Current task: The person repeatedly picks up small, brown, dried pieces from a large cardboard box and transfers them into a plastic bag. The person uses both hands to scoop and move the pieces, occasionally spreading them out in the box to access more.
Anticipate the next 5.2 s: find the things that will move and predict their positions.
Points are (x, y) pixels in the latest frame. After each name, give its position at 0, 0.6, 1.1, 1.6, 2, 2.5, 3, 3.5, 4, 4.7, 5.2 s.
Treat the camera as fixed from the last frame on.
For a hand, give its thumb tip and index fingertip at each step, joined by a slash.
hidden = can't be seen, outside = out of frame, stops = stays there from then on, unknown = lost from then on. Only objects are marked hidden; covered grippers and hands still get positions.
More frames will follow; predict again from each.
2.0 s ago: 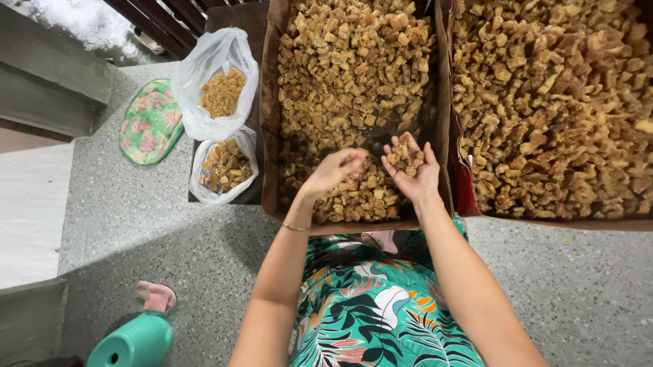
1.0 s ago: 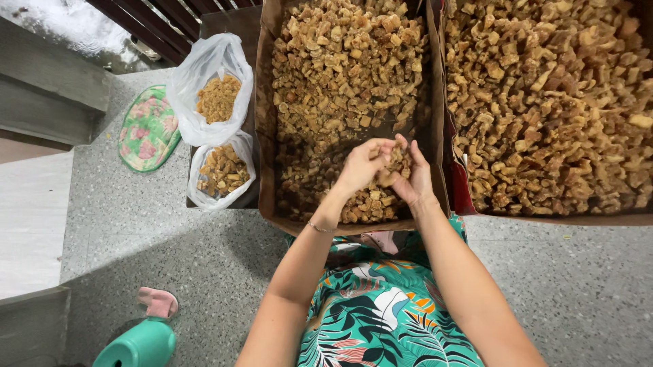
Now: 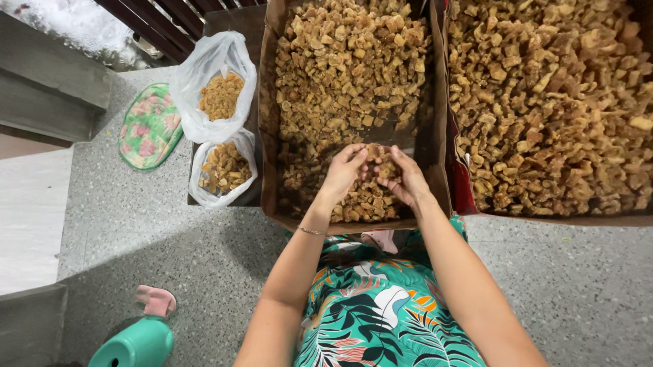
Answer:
handful of brown dried pieces: (385, 164) (395, 164) (405, 160) (404, 162) (413, 160) (409, 159) (403, 163) (404, 162) (402, 161) (402, 160) (471, 139)
left hand: (364, 152)/(370, 149) (371, 144)/(379, 148) (391, 150)/(400, 137) (389, 137)/(396, 120) (376, 184)/(384, 171) (374, 186)/(375, 173) (379, 155)/(390, 149) (401, 141)/(404, 126) (386, 131)/(393, 120) (380, 138)/(375, 115) (366, 184)/(352, 154)
right hand: (395, 148)/(383, 150) (405, 146)/(395, 144) (421, 142)/(407, 138) (418, 145)/(403, 139) (428, 144)/(419, 138) (428, 145)/(412, 132) (427, 143)/(403, 135) (427, 140)/(397, 134) (428, 140)/(399, 132) (425, 140)/(401, 134) (499, 122)/(480, 119)

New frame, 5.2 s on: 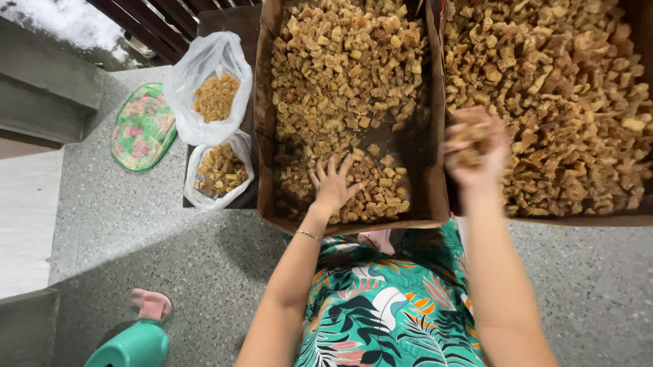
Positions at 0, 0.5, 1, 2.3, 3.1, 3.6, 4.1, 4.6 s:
left hand: (364, 186)/(349, 155) (359, 190)/(343, 164) (355, 189)/(353, 163) (362, 162)/(391, 128) (353, 184)/(358, 176) (383, 157)/(390, 151) (378, 150)/(384, 132) (383, 166)/(388, 155)
right hand: (496, 124)/(477, 121) (640, 106)/(639, 113) (407, 146)/(398, 143) (419, 141)/(390, 133) (415, 141)/(403, 135) (418, 139)/(392, 135) (421, 141)/(394, 131) (423, 141)/(395, 131)

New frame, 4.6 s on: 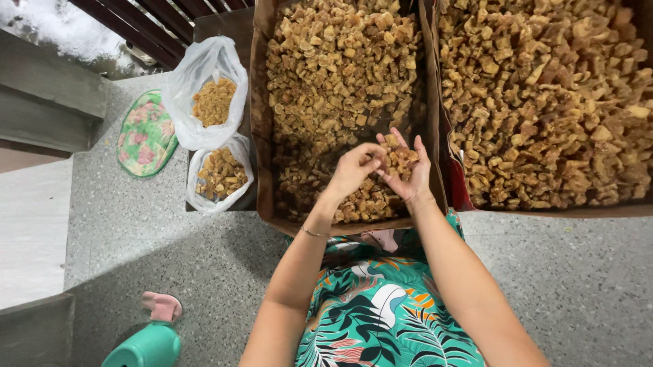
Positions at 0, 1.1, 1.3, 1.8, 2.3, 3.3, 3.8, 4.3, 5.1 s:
handful of brown dried pieces: (398, 159) (398, 163) (399, 164) (455, 139) hidden hidden hidden hidden hidden
left hand: (381, 163)/(385, 152) (391, 152)/(387, 120) (394, 148)/(394, 119) (342, 159)/(340, 147) (373, 163)/(368, 139) (388, 147)/(389, 146) (373, 138)/(376, 129) (396, 216)/(395, 200) (357, 189)/(363, 178)
right hand: (420, 137)/(392, 128) (420, 137)/(391, 132) (419, 136)/(392, 134) (483, 120)/(461, 113) outside/(642, 102) (414, 139)/(384, 136) (427, 137)/(390, 131) (440, 137)/(407, 130) (428, 140)/(402, 130)

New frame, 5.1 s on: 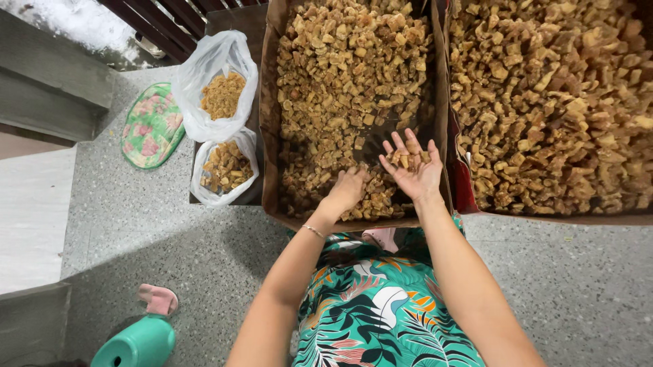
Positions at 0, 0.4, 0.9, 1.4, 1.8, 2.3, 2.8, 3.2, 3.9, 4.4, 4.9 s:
left hand: (359, 188)/(366, 177) (395, 153)/(398, 147) (373, 134)/(378, 126) (390, 202)/(386, 185) (353, 153)/(356, 149) (358, 187)/(360, 179) (383, 166)/(397, 154) (396, 163)/(414, 137) (364, 202)/(364, 185) (367, 152)/(370, 152) (378, 139)/(388, 125)

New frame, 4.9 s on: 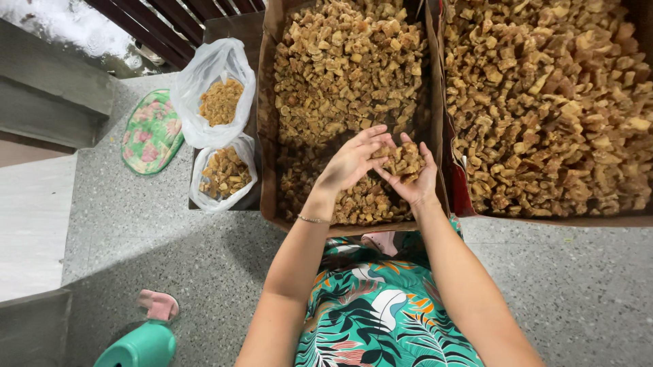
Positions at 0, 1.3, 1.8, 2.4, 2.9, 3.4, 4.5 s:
handful of brown dried pieces: (401, 161) (403, 161) (405, 161) (517, 112) hidden hidden hidden
left hand: (375, 142)/(385, 128) (389, 148)/(392, 133) (364, 140)/(370, 132) (346, 189)/(324, 164) (346, 185)/(327, 165) (363, 172)/(361, 167) (378, 208)/(375, 187)
right hand: (423, 144)/(403, 134) (423, 145)/(403, 135) (423, 143)/(406, 135) (552, 100)/(529, 94) (517, 84)/(514, 92) (409, 150)/(400, 150) (424, 145)/(413, 145)

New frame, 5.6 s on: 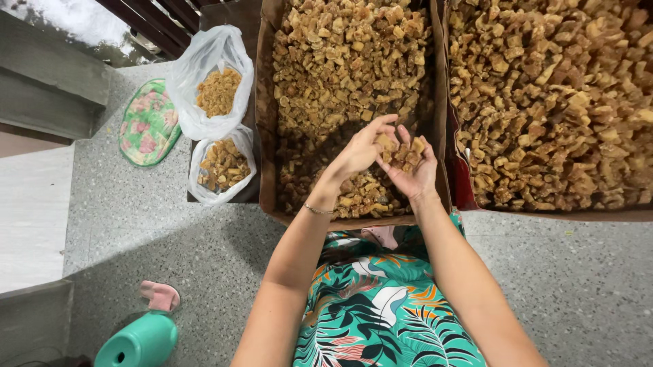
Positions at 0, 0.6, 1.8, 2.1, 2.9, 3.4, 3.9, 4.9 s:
handful of brown dried pieces: (402, 153) (405, 154) (405, 155) (404, 155) (404, 157) (405, 157) (404, 159) (414, 160)
left hand: (380, 148)/(395, 118) (350, 169)/(337, 142) (391, 145)/(395, 123) (375, 122)/(388, 122) (388, 147)/(390, 138) (389, 159)/(393, 143) (389, 161)/(394, 141) (214, 160)/(195, 154)
right hand: (422, 137)/(402, 127) (423, 138)/(401, 128) (424, 137)/(400, 127) (426, 133)/(401, 126) (423, 136)/(397, 128) (422, 136)/(398, 129) (420, 137)/(395, 130) (432, 142)/(412, 138)

